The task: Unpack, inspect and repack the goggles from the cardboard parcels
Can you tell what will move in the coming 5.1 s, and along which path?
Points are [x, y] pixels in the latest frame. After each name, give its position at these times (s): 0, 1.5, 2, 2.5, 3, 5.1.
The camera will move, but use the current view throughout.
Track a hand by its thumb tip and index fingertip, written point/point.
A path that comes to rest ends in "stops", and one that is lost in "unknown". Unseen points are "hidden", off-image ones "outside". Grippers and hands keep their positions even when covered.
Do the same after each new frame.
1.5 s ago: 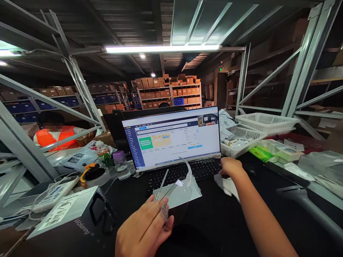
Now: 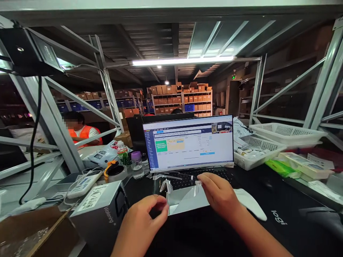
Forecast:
clear goggles: [177, 187] [174, 203] [179, 185] [206, 158] [214, 156] [198, 210]
left hand: [164, 205]/[165, 206] [154, 198]/[160, 195] [162, 189]/[165, 192] [184, 198]/[182, 195] [213, 191]/[207, 189] [170, 198]/[169, 172]
right hand: [206, 181]/[194, 177] [199, 181]/[193, 180] [197, 180]/[198, 181] [228, 161]/[225, 163] [234, 159]/[230, 160] [212, 209]/[204, 203]

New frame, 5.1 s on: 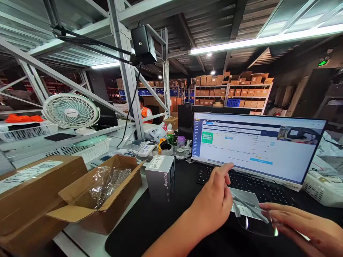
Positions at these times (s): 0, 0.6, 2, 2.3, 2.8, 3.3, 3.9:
clear goggles: [254, 217] [254, 217] [242, 215] [249, 220] [240, 207] [240, 191] [238, 195]
translucent white sleeve bag: [235, 203] [237, 203] [227, 208] [234, 210] [234, 201] [236, 186] [222, 175]
left hand: [225, 190]/[232, 166] [228, 194]/[239, 175] [231, 194]/[226, 201] [235, 193]/[229, 200] [238, 200]/[238, 208] [223, 180]/[220, 177] [228, 182]/[221, 193]
right hand: [275, 226]/[264, 214] [283, 232]/[261, 227] [262, 232]/[252, 235] [270, 231]/[256, 228] [253, 223]/[245, 223] [258, 198]/[250, 198] [247, 205]/[241, 199]

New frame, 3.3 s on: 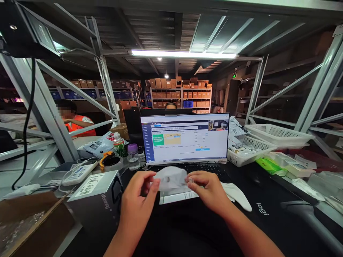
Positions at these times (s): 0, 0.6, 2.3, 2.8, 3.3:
translucent white sleeve bag: [171, 181] [161, 175] hidden [196, 196] [189, 193]
left hand: [159, 179]/[159, 178] [167, 180]/[165, 192] unknown
right hand: [187, 183]/[183, 186] [179, 193]/[173, 191] [192, 200]/[192, 158] [207, 170]/[199, 169] [199, 166]/[198, 163]

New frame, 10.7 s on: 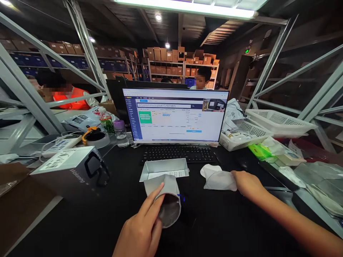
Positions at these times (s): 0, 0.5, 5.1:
grey drawstring pouch: [165, 198] [165, 197] [169, 187]
left hand: [155, 214]/[167, 197] [159, 216]/[172, 195] [146, 214]/[146, 197]
right hand: [240, 181]/[232, 179] [230, 178]/[229, 170] [201, 151]/[199, 149]

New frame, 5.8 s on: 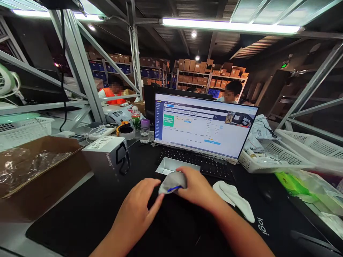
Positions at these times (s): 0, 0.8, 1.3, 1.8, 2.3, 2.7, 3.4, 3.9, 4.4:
grey drawstring pouch: [173, 183] [166, 202] [166, 230] [179, 222] [179, 222] hidden hidden hidden hidden
black zip case: [177, 225] outside [170, 242] [183, 236] [180, 237] [175, 217] [176, 220] [182, 217] [182, 218]
left hand: [161, 194]/[161, 182] outside outside/[163, 239] [169, 256]/[164, 221] [162, 249]/[161, 233] [167, 233]/[171, 190] [157, 230]/[168, 200] [175, 233]/[178, 197] [175, 235]/[179, 200]
right hand: [180, 189]/[175, 171] [176, 220]/[170, 188] [177, 241]/[168, 225] [207, 226]/[201, 217] unknown

